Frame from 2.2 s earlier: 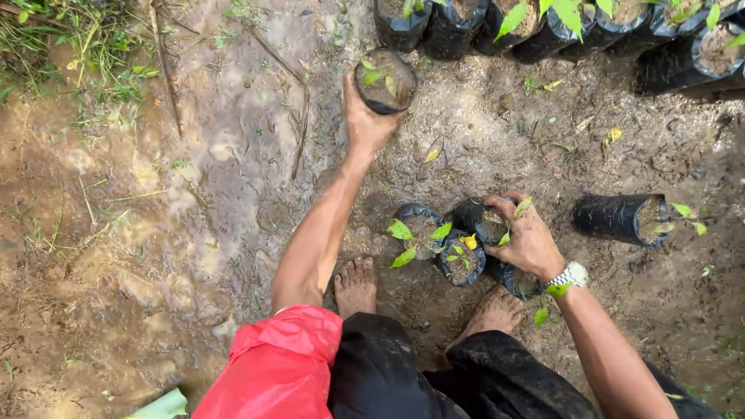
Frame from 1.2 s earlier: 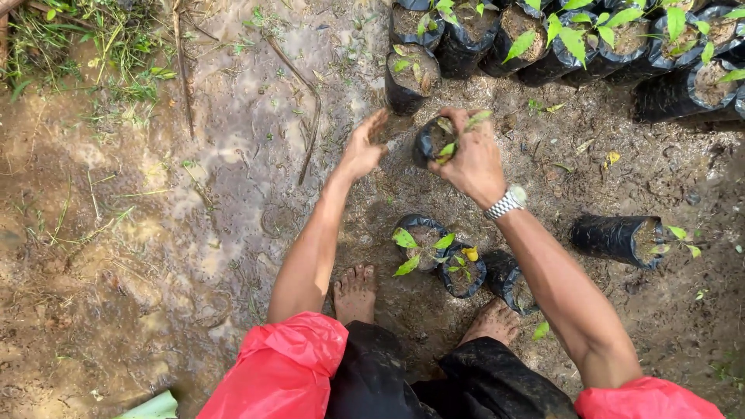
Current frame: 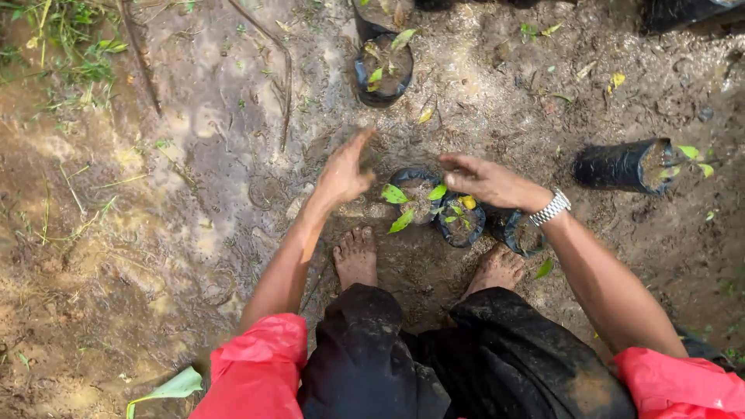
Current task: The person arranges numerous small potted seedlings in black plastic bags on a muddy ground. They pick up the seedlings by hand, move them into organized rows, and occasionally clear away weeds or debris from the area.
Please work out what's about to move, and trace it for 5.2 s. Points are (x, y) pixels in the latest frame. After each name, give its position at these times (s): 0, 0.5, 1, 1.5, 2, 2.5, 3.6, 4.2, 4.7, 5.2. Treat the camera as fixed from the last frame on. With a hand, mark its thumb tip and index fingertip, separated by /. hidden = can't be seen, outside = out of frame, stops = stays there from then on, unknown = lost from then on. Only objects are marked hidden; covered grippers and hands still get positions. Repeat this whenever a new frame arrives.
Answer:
green-leaved seedling in black bag: (414, 196) (418, 193) (408, 167) (433, 137) (440, 75) (432, 75) stops
yellow-leaved seedling in black bag: (461, 221) (453, 215) (463, 97) (442, 6) (437, 3) stops
two-leaved seedling in black bag: (517, 230) (517, 230) (517, 230) (517, 230) (504, 226) (511, 223) (491, 6) stops
small seedling in tall black bag: (626, 166) (626, 166) (626, 166) (626, 166) (626, 166) (626, 166) (621, 162) (538, 109) (492, 78) (491, 70)
left hand: (373, 178)/(368, 125) (419, 218)/(409, 163) (423, 192)/(398, 139) (444, 166)/(417, 110) (442, 100)/(431, 69) (447, 123)/(444, 114) (430, 141)/(428, 134) (419, 153)/(421, 147) (402, 153)/(402, 142) (249, 144)/(219, 132)
right hand: (443, 178)/(440, 157) (456, 254)/(447, 193) (461, 135)/(476, 66) (446, 44)/outside (524, 213)/(526, 201) (527, 203)/(511, 211) (580, 151)/(633, 190) (498, 121)/(566, 103) (474, 113)/(509, 89) (459, 179)/(460, 156)

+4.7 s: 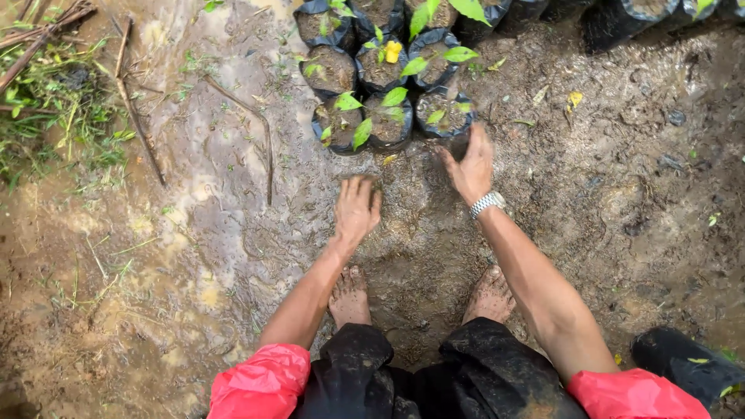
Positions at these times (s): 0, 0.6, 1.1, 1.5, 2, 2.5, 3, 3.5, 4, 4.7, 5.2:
bushy red-tipped plant in black bag: (684, 364) (684, 364) (684, 364) (710, 376) (627, 287) (382, 217) (263, 180) (237, 9) (265, 8) outside outside
thin bent twig: (264, 120) (258, 125) (257, 123) (257, 123) (257, 123) (257, 123) (257, 123) (257, 123) (257, 123) (159, 173) (143, 193)
left hand: (377, 193)/(377, 182) (241, 200)/(215, 192) (446, 237)/(453, 233) (472, 250)/(476, 250) (482, 260)/(487, 228) (415, 262)/(378, 198) (284, 195)/(259, 175) (270, 37)/(208, 10) (291, 34)/(247, 34) (196, 167)/(169, 165) (422, 256)/(434, 229)
right hand: (436, 149)/(467, 123) (437, 210)/(436, 188) (633, 288)/(658, 290) (680, 369)/(700, 384) (616, 291)/(625, 296) (394, 255)/(386, 254) (371, 229)/(367, 217) (426, 207)/(432, 182) (424, 206)/(431, 182) (427, 208)/(431, 183) (503, 240)/(508, 226)

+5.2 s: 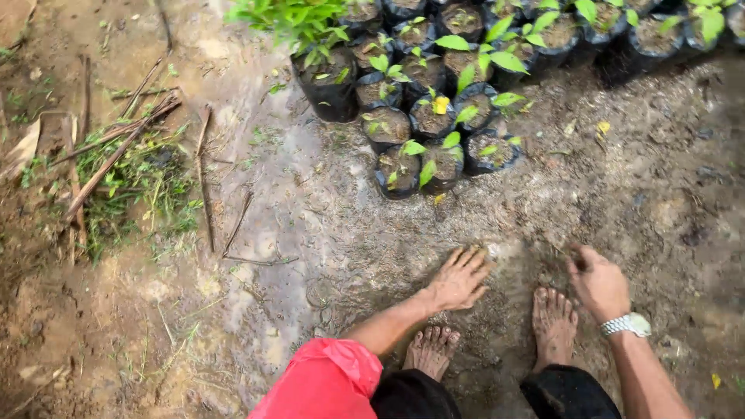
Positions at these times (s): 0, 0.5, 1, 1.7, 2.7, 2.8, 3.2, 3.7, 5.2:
small seedling in black bag: hidden outside outside outside (520, 187) (532, 193) (552, 207) stops
small seedling in black bag: hidden outside outside outside outside outside outside (650, 405) (504, 227)
left hand: (487, 289)/(494, 261) (511, 304)/(525, 286) (555, 337)/(563, 331) outside (528, 202)/(494, 169) (535, 222)/(497, 189) (584, 354)/(578, 334) outside/(633, 356) outside/(607, 405)
right hand: (566, 263)/(566, 250) outside outside outside outside outside outside (604, 400)/(658, 401) outside

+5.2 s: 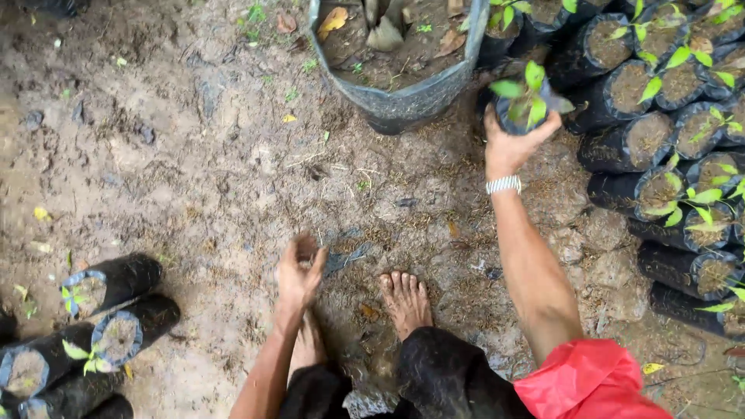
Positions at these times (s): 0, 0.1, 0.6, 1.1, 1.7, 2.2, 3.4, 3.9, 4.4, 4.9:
green-leaved seedling in black bag: (519, 105) (473, 131) (271, 234) (160, 234) (172, 228) (172, 228) hidden hidden hidden hidden
left hand: (322, 246)/(310, 235) (348, 241)/(324, 220) (312, 241)/(272, 229) (192, 230)/(145, 247) (255, 245)/(250, 239) (241, 216)/(243, 205) outside outside/(208, 12) (265, 49)/(260, 57) (261, 39)/(275, 37)
right hand: (484, 107)/(548, 101) (436, 136)/(499, 121) (298, 261)/(294, 214) (424, 191)/(438, 178) (371, 154)/(376, 143) outside unknown

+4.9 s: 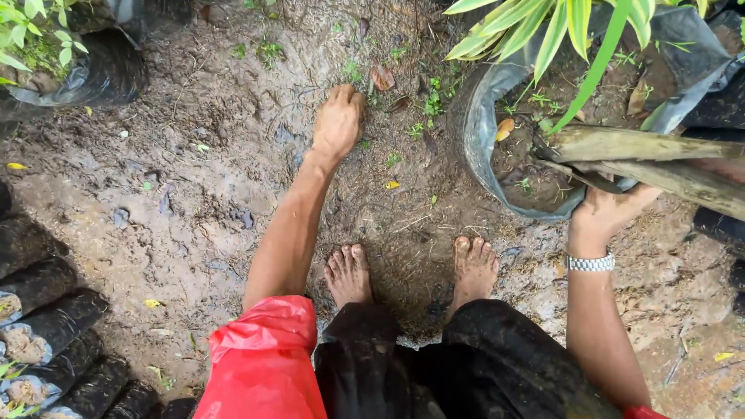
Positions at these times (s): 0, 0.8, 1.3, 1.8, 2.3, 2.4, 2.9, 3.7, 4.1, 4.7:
bunch of small green weeds: (361, 102) (385, 74) (404, 95) (425, 126) (440, 107) (443, 109) (401, 101) (357, 89) (379, 100) (392, 127)
left hand: (347, 113)/(360, 104) (360, 75)/(375, 77) (392, 103)/(396, 112) (412, 135)/(422, 137) (424, 112)/(432, 101) (427, 109)/(431, 107) (387, 110)/(405, 97) (358, 94)/(365, 80) (367, 103)/(380, 106) (378, 132)/(394, 132)
right hand: (659, 195)/(658, 176) (618, 206)/(626, 198) (596, 213)/(634, 206) (595, 221)/(647, 211) (648, 210)/(650, 190) (659, 211)/(645, 194) (631, 198)/(653, 179) (645, 194)/(664, 192) (603, 186)/(672, 185) (642, 195)/(661, 182)

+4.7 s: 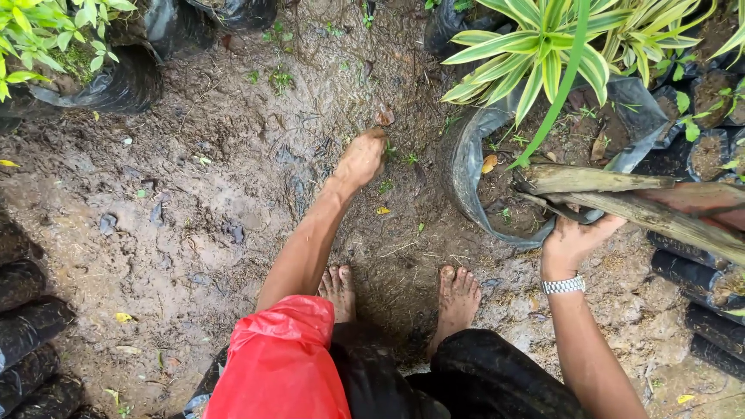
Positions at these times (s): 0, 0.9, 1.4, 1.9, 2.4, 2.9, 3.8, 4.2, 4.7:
bunch of small green weeds: (385, 149) (401, 143) (397, 132) (343, 142) (348, 142) (332, 126) hidden hidden hidden
variegated striped-leaf plant in black bag: hidden hidden hidden hidden outside outside (280, 139) (298, 83) (285, 75)
left hand: (372, 153)/(386, 153) (400, 148)/(411, 148) (403, 141)/(413, 128) (343, 131)/(354, 130) (344, 142)/(352, 134) (340, 128)/(345, 123) (306, 111)/(283, 88) (301, 110)/(284, 91) (298, 101)/(285, 84)
right hand: (604, 223)/(619, 214) (567, 219)/(623, 216) (564, 247)/(608, 259) outside outside outside (336, 91)/(331, 102) (327, 89)/(326, 80) (298, 90)/(303, 79)

